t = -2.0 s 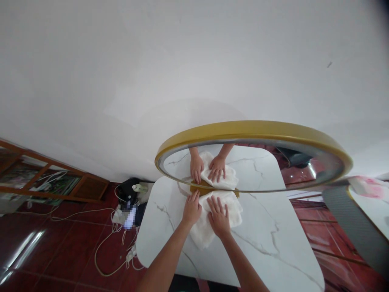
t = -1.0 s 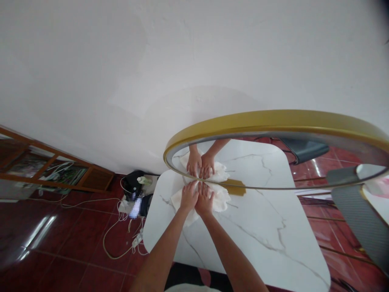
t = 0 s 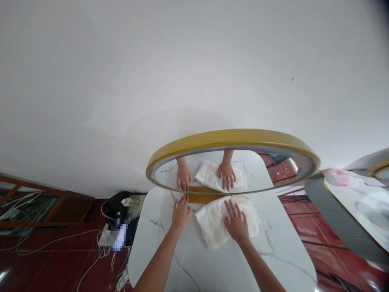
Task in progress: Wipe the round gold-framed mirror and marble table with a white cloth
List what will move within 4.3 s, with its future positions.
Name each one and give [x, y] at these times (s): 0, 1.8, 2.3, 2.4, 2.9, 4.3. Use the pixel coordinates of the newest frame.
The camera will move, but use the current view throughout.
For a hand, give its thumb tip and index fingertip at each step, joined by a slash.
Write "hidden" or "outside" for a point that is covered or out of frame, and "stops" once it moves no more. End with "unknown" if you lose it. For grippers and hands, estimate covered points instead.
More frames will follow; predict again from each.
white cloth: [225, 221] [286, 224] [272, 168] [265, 168] [257, 162] [201, 191]
left hand: [188, 207]/[189, 196] [161, 167]/[157, 146] [189, 148]/[192, 134] stops
right hand: [229, 217]/[226, 202] [311, 250]/[322, 236] [301, 164]/[284, 139] [278, 165]/[264, 135] [224, 168]/[227, 134] [193, 194]/[179, 190]

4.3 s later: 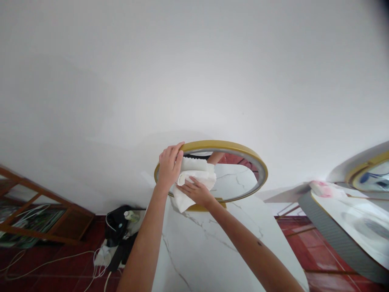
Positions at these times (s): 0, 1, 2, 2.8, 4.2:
white cloth: [193, 188] [197, 184] [207, 194] [217, 190] [225, 201]
left hand: [181, 152]/[184, 144] [182, 152]/[185, 143] [184, 153]/[184, 143] [184, 153]/[184, 143] [192, 154]/[191, 142]
right hand: [187, 191]/[177, 186] [194, 187]/[183, 182] [207, 195]/[195, 188] [212, 192]/[210, 183] [228, 204]/[228, 195]

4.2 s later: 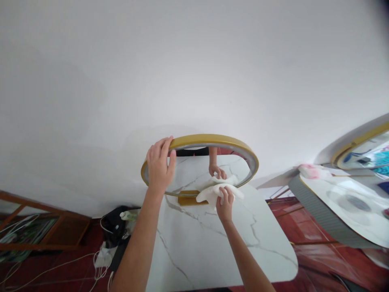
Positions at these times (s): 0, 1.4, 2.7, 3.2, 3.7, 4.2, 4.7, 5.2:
white cloth: [218, 194] [240, 187] [237, 188] [233, 193] [249, 159] [210, 149] [155, 160] [152, 162]
left hand: [176, 152]/[174, 138] [249, 158]/[257, 146] [250, 158]/[256, 147] [249, 159]/[257, 146] [204, 160]/[206, 142] [154, 187]/[141, 177] [151, 188]/[140, 177] [148, 193]/[144, 183]
right hand: [221, 196]/[220, 188] [250, 183]/[256, 176] [249, 183]/[255, 178] [243, 189]/[246, 186] [249, 163]/[250, 148] [201, 158]/[190, 145] [147, 177]/[131, 176] [141, 175]/[127, 174]

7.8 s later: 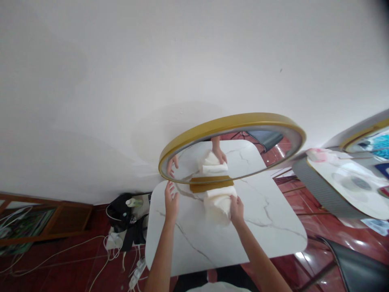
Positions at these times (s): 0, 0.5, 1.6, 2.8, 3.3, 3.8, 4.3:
white cloth: [219, 204] [227, 197] [218, 196] [230, 230] [232, 232] [225, 236] [219, 230]
left hand: [177, 193]/[170, 181] [190, 197]/[190, 188] [196, 206]/[199, 192] [212, 224]/[211, 223] [216, 231]/[212, 225] [202, 220]/[201, 216] [216, 249]/[215, 227]
right hand: [231, 194]/[229, 195] [217, 192]/[219, 184] [207, 200]/[203, 190] [233, 244]/[228, 223] [235, 246]/[230, 226] [245, 238]/[239, 224] [225, 247]/[219, 226]

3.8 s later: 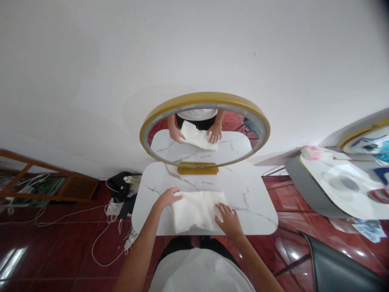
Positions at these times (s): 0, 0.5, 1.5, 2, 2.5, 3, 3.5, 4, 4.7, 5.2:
white cloth: [199, 211] [196, 207] [199, 187] [201, 208] [200, 193] [201, 198] [207, 220] [187, 219] [162, 198] [161, 178]
left hand: [181, 195]/[181, 192] [191, 221]/[193, 204] [191, 194]/[196, 184] [188, 218]/[196, 207] [188, 202]/[195, 193] [188, 209]/[197, 197] [195, 234]/[202, 220] [172, 232]/[181, 220] [150, 206]/[159, 196] [154, 180]/[161, 171]
right hand: [218, 216]/[215, 205] [199, 221]/[196, 203] [203, 196]/[200, 183] [207, 224]/[203, 208] [206, 204]/[201, 190] [205, 210]/[203, 196] [213, 235]/[209, 218] [191, 236]/[188, 217] [163, 207]/[163, 194] [164, 181]/[165, 170]

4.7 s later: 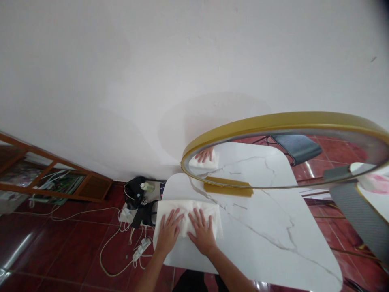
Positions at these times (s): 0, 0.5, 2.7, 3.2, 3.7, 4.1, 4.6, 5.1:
white cloth: [188, 219] [186, 194] [259, 253] [259, 253] [259, 253] [246, 246] [251, 247] [300, 265]
left hand: [174, 227]/[184, 215] [179, 194]/[185, 184] [269, 257]/[271, 248] [218, 251]/[222, 233] [218, 248]/[225, 232] [226, 261]/[231, 238] [227, 255]/[234, 242] [272, 267]/[280, 252]
right hand: [190, 231]/[190, 214] [188, 196]/[190, 184] unknown

